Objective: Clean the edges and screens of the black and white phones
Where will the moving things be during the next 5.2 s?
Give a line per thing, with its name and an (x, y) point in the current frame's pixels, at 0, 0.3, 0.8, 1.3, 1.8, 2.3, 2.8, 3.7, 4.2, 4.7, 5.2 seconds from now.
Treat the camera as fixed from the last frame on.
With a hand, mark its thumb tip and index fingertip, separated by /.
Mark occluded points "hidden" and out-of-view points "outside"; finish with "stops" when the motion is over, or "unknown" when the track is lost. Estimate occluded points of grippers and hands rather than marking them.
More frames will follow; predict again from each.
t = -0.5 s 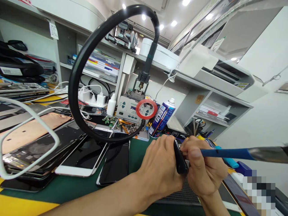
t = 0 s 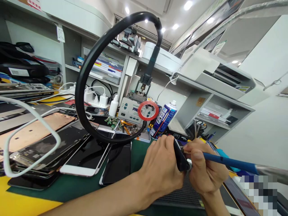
black smartphone: (180, 156) (180, 156) (178, 154) (178, 153) (179, 154) (181, 170) (184, 181) (182, 175) (185, 174) (188, 177) (188, 176)
blue-handled brush with scraper tip: (230, 162) (227, 166) (221, 171) (220, 171) (221, 167) (235, 160) (237, 159) (253, 185) (249, 202) (248, 177) (251, 181)
left hand: (178, 161)/(176, 149) (180, 161)/(176, 151) (178, 157)/(174, 147) (179, 155)/(173, 147) (179, 156)/(173, 149) (180, 177)/(183, 157) (189, 181)/(199, 158) (178, 182)/(190, 156) (178, 178)/(189, 154) (180, 179)/(189, 157) (178, 177)/(188, 158)

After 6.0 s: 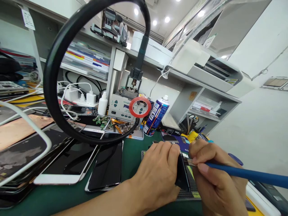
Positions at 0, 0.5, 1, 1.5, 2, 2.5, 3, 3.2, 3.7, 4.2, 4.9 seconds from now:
black smartphone: (182, 173) (182, 172) (182, 171) (182, 170) (182, 170) (183, 173) (181, 170) (182, 170) (180, 168) (165, 147) (161, 148)
blue-handled brush with scraper tip: (238, 173) (239, 173) (240, 172) (240, 171) (241, 171) (236, 160) (237, 168) (237, 170) (233, 173) (212, 134) (193, 131)
left hand: (171, 173)/(180, 154) (166, 175)/(179, 155) (167, 176)/(179, 155) (167, 174)/(179, 155) (168, 173)/(179, 153) (169, 176)/(180, 155) (170, 171)/(178, 153) (168, 173)/(179, 155) (168, 173)/(178, 152) (165, 153)/(169, 125) (170, 135)/(166, 128)
right hand: (197, 161)/(201, 169) (194, 161)/(200, 169) (195, 159)/(197, 167) (194, 159)/(195, 166) (194, 159)/(197, 167) (202, 155)/(203, 162) (198, 161)/(199, 168) (198, 160)/(199, 167) (193, 154)/(192, 158) (190, 124)/(189, 126) (182, 130)/(181, 134)

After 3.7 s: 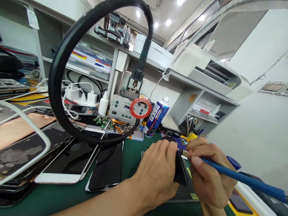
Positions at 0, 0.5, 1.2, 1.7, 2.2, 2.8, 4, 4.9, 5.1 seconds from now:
black smartphone: (180, 169) (166, 149) (161, 149) (166, 153) (170, 154) (174, 161) (185, 167) (172, 141) (165, 145)
blue-handled brush with scraper tip: (232, 174) (208, 136) (188, 132) (175, 136) (171, 139) (170, 140) (188, 143) stops
left hand: (167, 173)/(178, 153) (165, 154)/(169, 127) (171, 136)/(167, 129) (176, 142)/(168, 142) (178, 143)/(169, 145) (185, 157)/(179, 156) (186, 174)/(208, 170) (174, 144)/(179, 140) (170, 139)/(169, 137)
right hand: (193, 156)/(192, 159) (190, 126)/(188, 128) (182, 131)/(180, 135) (180, 142)/(180, 143) (181, 146)/(179, 145) (180, 147)/(177, 144) (169, 157)/(162, 155) (173, 144)/(166, 139) (182, 138)/(177, 136)

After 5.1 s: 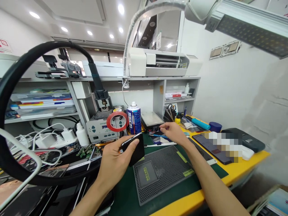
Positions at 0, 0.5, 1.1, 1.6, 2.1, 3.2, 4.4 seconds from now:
black smartphone: (135, 149) (139, 157) (145, 159) (144, 159) (139, 168) (143, 160) (139, 160)
small white wiping cloth: (164, 140) (164, 140) (163, 140) (153, 145) (137, 159) (151, 148) (143, 149)
left hand: (137, 142)/(137, 139) (140, 145)/(142, 142) (147, 148)/(149, 146) (148, 154)/(151, 155) (150, 161)/(150, 169) (150, 158)/(151, 155) (150, 155)/(150, 155)
right hand: (162, 129)/(159, 129) (167, 130)/(164, 129) (166, 141)/(166, 141) (153, 142)/(152, 143) (139, 160)/(142, 160) (150, 151)/(153, 150) (140, 155)/(147, 149)

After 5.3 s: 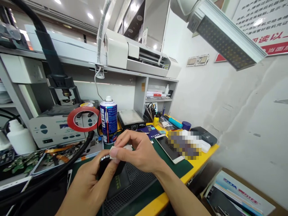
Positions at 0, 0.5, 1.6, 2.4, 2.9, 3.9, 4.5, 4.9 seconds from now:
black smartphone: (109, 166) (106, 169) (105, 167) (102, 168) (108, 162) (107, 162) (104, 165) (98, 175)
small white wiping cloth: (120, 151) (111, 155) (105, 156) (109, 154) (115, 146) (116, 147) (115, 144) (113, 140)
left hand: (119, 163)/(120, 156) (118, 162)/(120, 160) (116, 161)/(121, 165) (115, 159)/(122, 158) (116, 156)/(121, 157) (116, 155)/(123, 152) (109, 152)/(115, 154) (102, 147)/(111, 143)
right hand: (109, 159)/(119, 153) (104, 159)/(114, 157) (107, 153)/(112, 159) (105, 150)/(111, 156) (115, 142)/(121, 149) (114, 144)/(117, 150) (116, 140)/(120, 145) (115, 139)/(117, 143)

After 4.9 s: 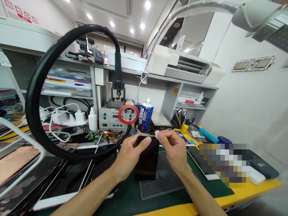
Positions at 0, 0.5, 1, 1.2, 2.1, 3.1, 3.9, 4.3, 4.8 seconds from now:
black smartphone: (147, 158) (136, 146) (134, 144) (132, 144) (154, 145) (156, 151) (150, 144) (146, 145) hidden
small white wiping cloth: (157, 134) (149, 152) (149, 153) (147, 150) (166, 137) (162, 142) (155, 144) (147, 149) (151, 147)
left hand: (151, 138)/(154, 136) (131, 123)/(135, 123) (125, 124)/(130, 124) (123, 125)/(128, 124) (146, 141)/(140, 136) (166, 166)/(159, 140) (158, 160)/(154, 136) (152, 163)/(156, 144) unknown
right hand: (159, 134)/(159, 138) (147, 148)/(152, 155) (147, 146)/(148, 165) (145, 144)/(144, 165) (162, 133)/(169, 147) (160, 137)/(166, 158) (151, 145)/(160, 160) (142, 149)/(153, 160) (145, 145)/(152, 157)

